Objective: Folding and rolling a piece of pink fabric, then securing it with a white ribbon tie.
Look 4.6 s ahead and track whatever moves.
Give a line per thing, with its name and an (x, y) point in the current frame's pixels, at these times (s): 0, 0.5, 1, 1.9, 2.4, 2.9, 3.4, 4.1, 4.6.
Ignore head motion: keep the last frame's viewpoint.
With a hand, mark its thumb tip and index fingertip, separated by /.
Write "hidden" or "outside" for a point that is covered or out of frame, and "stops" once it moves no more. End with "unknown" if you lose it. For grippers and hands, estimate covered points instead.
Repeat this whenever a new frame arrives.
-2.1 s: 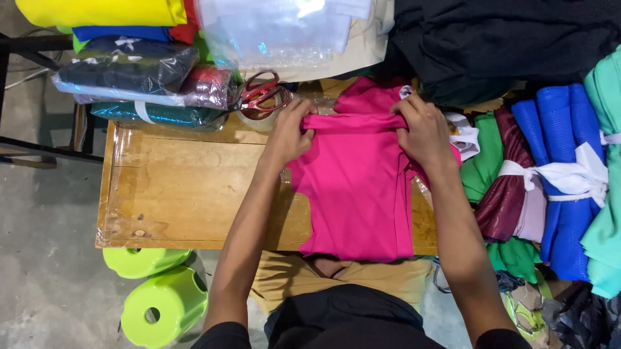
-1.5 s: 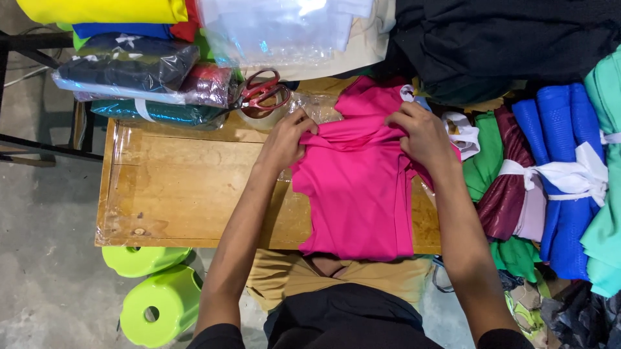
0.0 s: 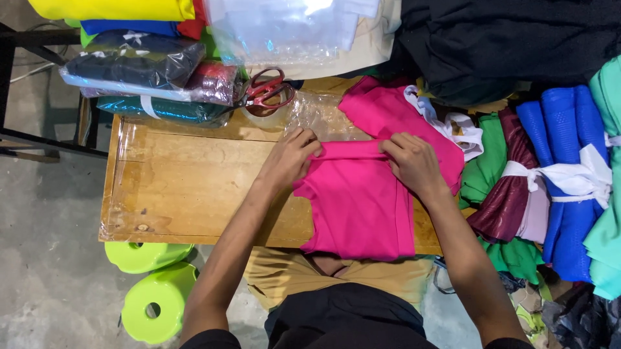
left hand: (311, 159)/(315, 154) (306, 163)/(309, 158) (312, 156)/(308, 155) (313, 168)/(318, 155) (312, 159)/(319, 148) (313, 166)/(315, 160) (313, 169)/(312, 158) (304, 162)/(303, 158) (293, 162)/(280, 163)
right hand: (388, 153)/(386, 153) (384, 156)/(385, 154) (376, 156)/(379, 155) (380, 167)/(383, 156) (384, 156)/(379, 145) (384, 171)/(382, 166) (374, 166)/(370, 142) (390, 173)/(391, 150) (394, 167)/(391, 146)

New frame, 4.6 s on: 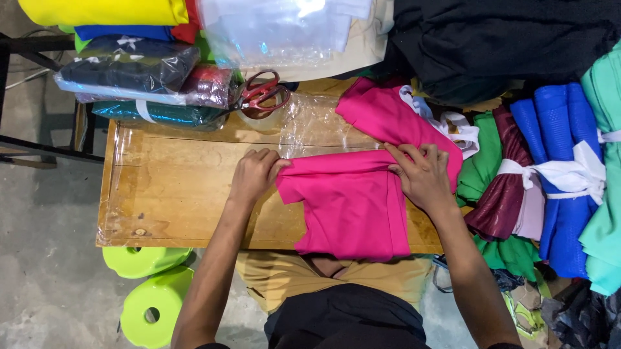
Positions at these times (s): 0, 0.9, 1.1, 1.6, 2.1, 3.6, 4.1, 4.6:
left hand: (289, 163)/(276, 164) (317, 170)/(318, 157) (315, 171)/(317, 158) (310, 180)/(318, 169) (318, 183)/(320, 173) (314, 162)/(317, 144) (296, 164)/(289, 159) (313, 201)/(302, 202)
right hand: (390, 166)/(387, 145) (365, 169)/(365, 156) (365, 168)/(362, 154) (368, 177)/(370, 169) (369, 178)/(370, 175) (374, 160)/(372, 150) stops

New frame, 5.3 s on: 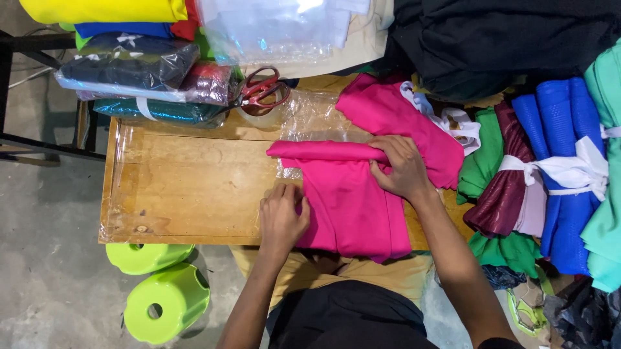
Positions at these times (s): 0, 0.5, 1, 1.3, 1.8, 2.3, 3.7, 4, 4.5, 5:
left hand: (305, 199)/(298, 197) (311, 184)/(307, 183) (313, 188)/(308, 186) (317, 187)/(310, 185) (302, 184)/(300, 184) (320, 190)/(308, 193) (307, 185)/(296, 177) (299, 173)/(295, 164) (302, 163)/(311, 145) (294, 152)/(301, 148)
right hand: (372, 161)/(370, 147) (371, 160)/(369, 147) (372, 161)/(369, 146) (372, 161)/(370, 146) (372, 161)/(369, 146) (371, 160)/(370, 146) (372, 162)/(370, 146) (372, 162)/(370, 146) (381, 161)/(372, 146) (387, 153)/(376, 144)

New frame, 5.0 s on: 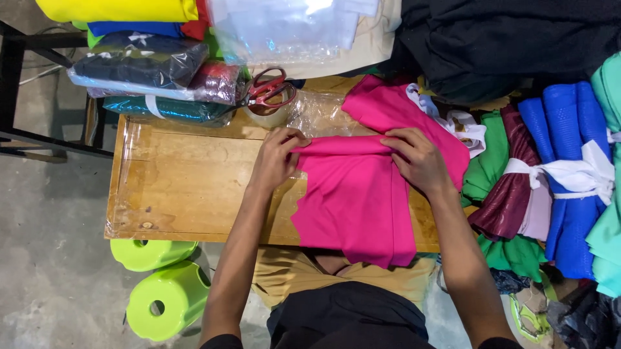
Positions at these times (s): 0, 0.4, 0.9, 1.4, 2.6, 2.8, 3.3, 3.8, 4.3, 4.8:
left hand: (300, 151)/(306, 147) (302, 167)/(304, 155) (317, 162)/(309, 158) (315, 174)/(318, 160) (311, 156)/(318, 149) (313, 170)/(315, 156) (318, 158)/(312, 156) (305, 154)/(312, 148) (301, 151)/(309, 141) (319, 168)/(319, 150)
right hand: (392, 153)/(381, 144) (386, 163)/(384, 156) (383, 159)/(381, 142) (380, 169)/(377, 151) (378, 159)/(376, 157) (376, 170)/(374, 161) (376, 164)/(378, 143) (385, 158)/(379, 140) (385, 165)/(379, 143) (384, 170)/(381, 151)

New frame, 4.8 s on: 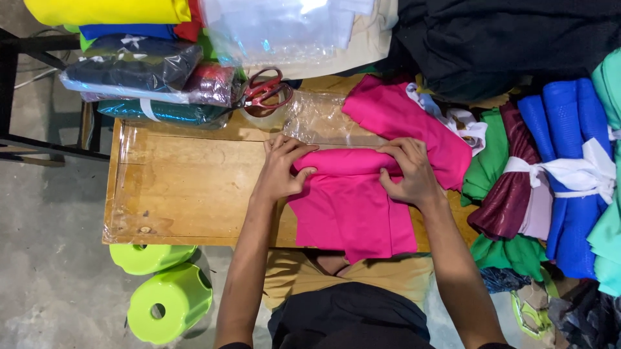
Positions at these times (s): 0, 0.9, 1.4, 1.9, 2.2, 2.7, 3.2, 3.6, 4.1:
pink fabric piece: (350, 194) (352, 184) (353, 186) (353, 188) (353, 188) (353, 183) stops
left hand: (317, 170)/(316, 151) (304, 172)/(309, 160) (313, 168)/(307, 165) (313, 177)/(322, 148) (310, 180)/(318, 158) (311, 176)/(315, 159) (310, 175)/(315, 161) (314, 176)/(315, 170) (323, 180)/(315, 164)
right hand: (382, 171)/(379, 152) (383, 171)/(381, 161) (374, 166)/(378, 138) (377, 176)/(376, 156) (379, 175)/(378, 155) (380, 170)/(379, 150) (384, 173)/(382, 160) (374, 171)/(379, 159) (371, 174)/(374, 148)

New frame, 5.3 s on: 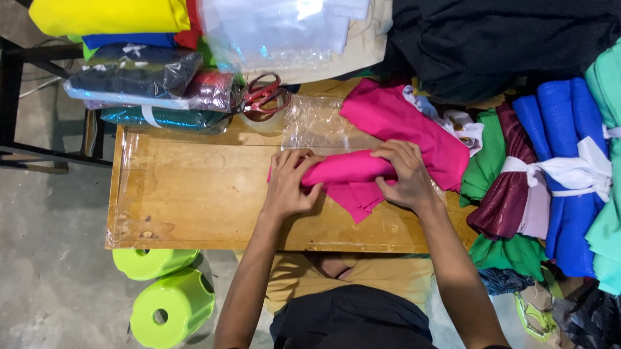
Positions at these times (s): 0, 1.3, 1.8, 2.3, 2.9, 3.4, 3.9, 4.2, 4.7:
pink fabric piece: (350, 174) (351, 185) (353, 188) (353, 188) (350, 184) (352, 192) (361, 146) (364, 152) (368, 159)
left hand: (321, 186)/(323, 160) (338, 196)/(342, 166) (339, 204)/(342, 178) (341, 206)/(345, 181) (345, 208)/(342, 199) (345, 203)/(346, 194) (281, 141)/(329, 132) (350, 172)/(338, 156) (343, 155)/(326, 144)
right hand: (381, 176)/(373, 156) (374, 200)/(368, 178) (368, 209)/(358, 172) (363, 202)/(359, 170) (355, 213)/(353, 163) (363, 214)/(354, 176) (371, 174)/(362, 147) (375, 171)/(364, 160) (381, 180)/(368, 167)

